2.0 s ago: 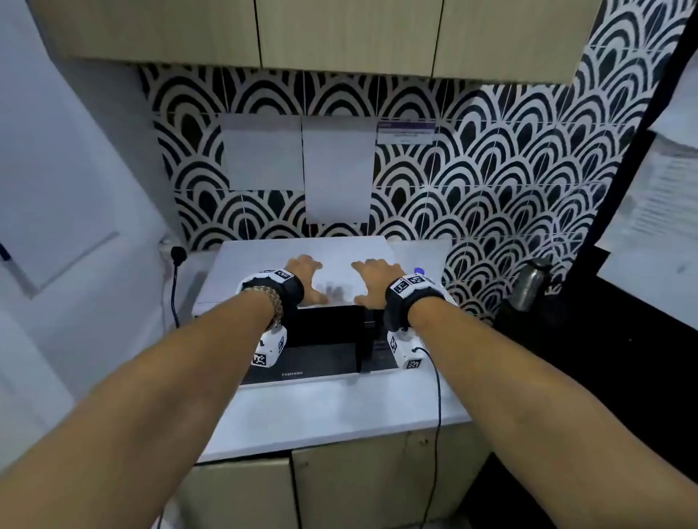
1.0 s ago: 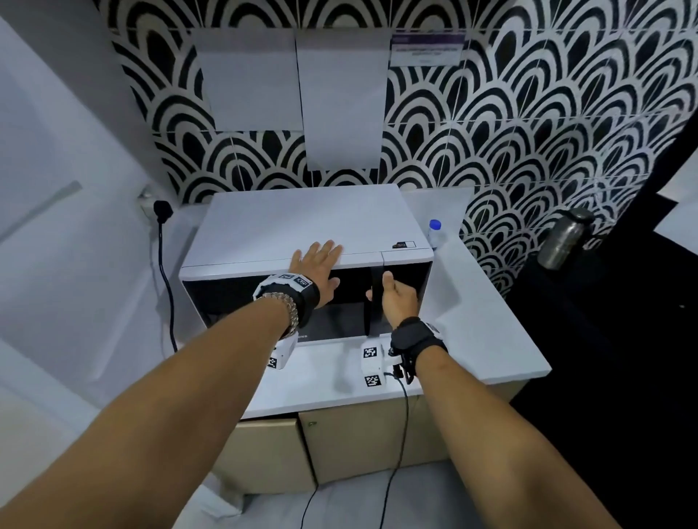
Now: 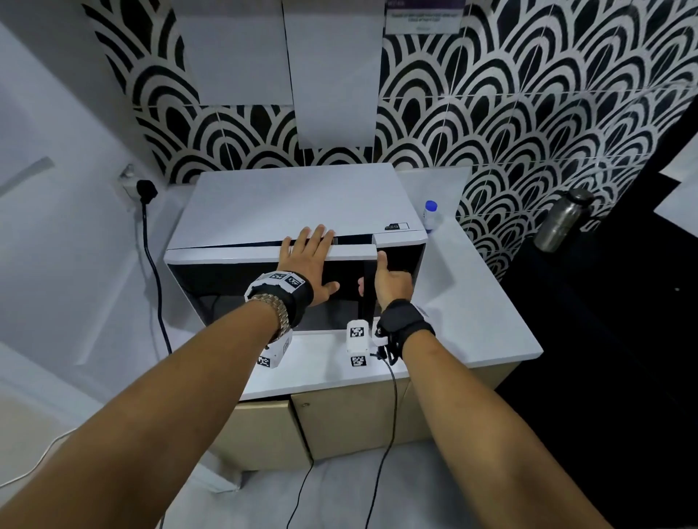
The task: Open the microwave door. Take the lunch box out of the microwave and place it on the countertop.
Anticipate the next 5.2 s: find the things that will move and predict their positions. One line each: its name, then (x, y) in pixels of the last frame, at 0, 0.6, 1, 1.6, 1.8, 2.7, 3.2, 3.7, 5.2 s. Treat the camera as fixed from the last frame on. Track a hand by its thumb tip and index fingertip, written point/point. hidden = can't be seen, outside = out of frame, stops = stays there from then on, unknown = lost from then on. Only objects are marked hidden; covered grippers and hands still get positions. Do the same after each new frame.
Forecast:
black microwave door with white edge: (275, 290) (274, 296) (270, 311) (235, 339) (207, 342) (120, 415) stops
green lunch box with yellow cutlery lid: hidden hidden hidden (293, 267) (293, 267) (293, 267) (293, 267) (288, 274) (292, 284)
left hand: (337, 284)/(331, 230) (348, 291)/(333, 239) (363, 320)/(332, 274) (315, 398)/(266, 353) (282, 424)/(227, 383) (288, 388)/(248, 356) (272, 302)/(247, 283) (275, 271)/(263, 285) (254, 275)/(251, 282)
right hand: (378, 251)/(366, 285) (387, 252)/(383, 229) (372, 276)/(376, 239) (317, 338)/(309, 299) (264, 391)/(227, 356) (306, 363)/(287, 328) (309, 305)/(314, 281) (304, 270)/(314, 284) (329, 281)/(328, 284)

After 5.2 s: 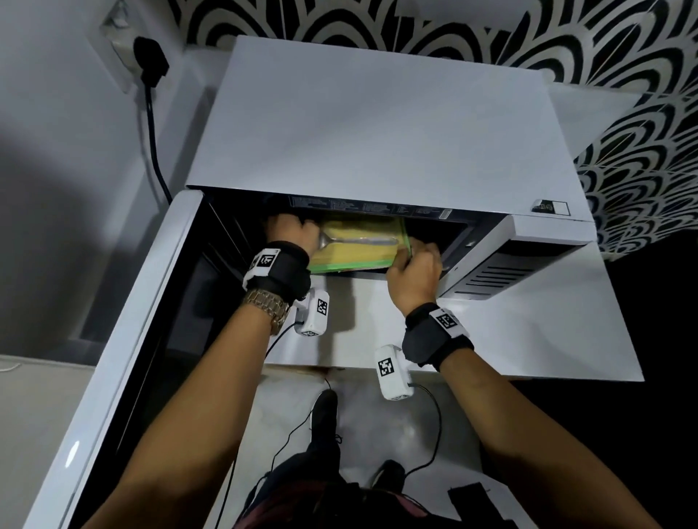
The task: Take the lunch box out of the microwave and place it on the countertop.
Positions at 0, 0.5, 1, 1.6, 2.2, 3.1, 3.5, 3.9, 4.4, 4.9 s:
green lunch box with yellow cutlery lid: (356, 244) (354, 309) (357, 330) (355, 327) (400, 336) (541, 344) (563, 329) (566, 294) (554, 262) (545, 249)
left hand: (306, 223)/(300, 229) (328, 297)/(298, 269) (334, 324)/(304, 293) (297, 355)/(296, 363) (339, 354)/(342, 360) (488, 350)/(489, 349) (545, 338)/(530, 325) (584, 293)/(533, 264) (560, 235)/(533, 216) (555, 224)/(523, 215)
right hand: (407, 250)/(402, 251) (399, 324)/(409, 322) (399, 342)/(412, 335) (414, 296)/(404, 297) (474, 321)/(462, 321) (635, 346)/(638, 362) (654, 343)/(655, 360) (649, 320)/(640, 324) (625, 300)/(620, 303) (620, 279)/(613, 283)

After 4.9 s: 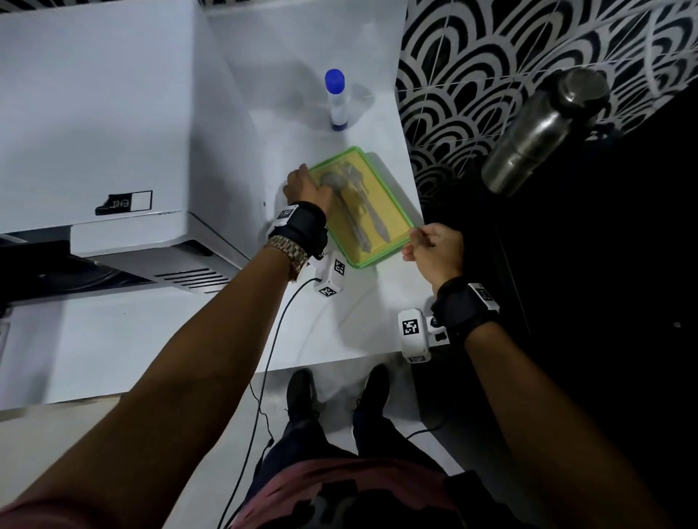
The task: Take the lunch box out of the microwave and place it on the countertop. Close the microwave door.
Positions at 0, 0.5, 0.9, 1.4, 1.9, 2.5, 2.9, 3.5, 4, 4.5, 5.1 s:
black microwave door with white edge: outside outside outside outside outside outside outside outside (2, 305) (26, 310) (41, 284)
left hand: (329, 183)/(307, 177) (330, 181)/(298, 167) (338, 188)/(300, 167) (323, 257)/(298, 221) (161, 383)/(154, 335) outside outside outside outside outside (8, 408)/outside
right hand: (414, 233)/(412, 239) (413, 230)/(411, 234) (407, 224)/(416, 216) (360, 267)/(369, 248) (207, 367)/(227, 337) outside outside outside outside outside outside/(10, 329)

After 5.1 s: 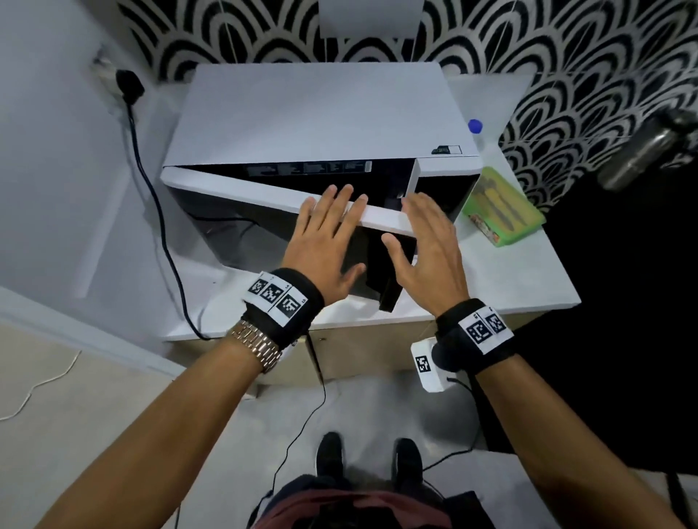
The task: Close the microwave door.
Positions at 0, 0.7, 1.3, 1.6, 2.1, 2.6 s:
black microwave door with white edge: (286, 231) (285, 218) (284, 214) (286, 211) (289, 208) (298, 213)
left hand: (363, 265)/(359, 197) (388, 210)/(377, 146) (392, 199)/(384, 141) (392, 197)/(383, 143) (390, 191)/(383, 147) (389, 193)/(377, 148)
right hand: (391, 233)/(405, 201) (398, 201)/(414, 165) (422, 182)/(426, 158) (421, 180)/(426, 160) (416, 174)/(423, 160) (413, 189)/(422, 157)

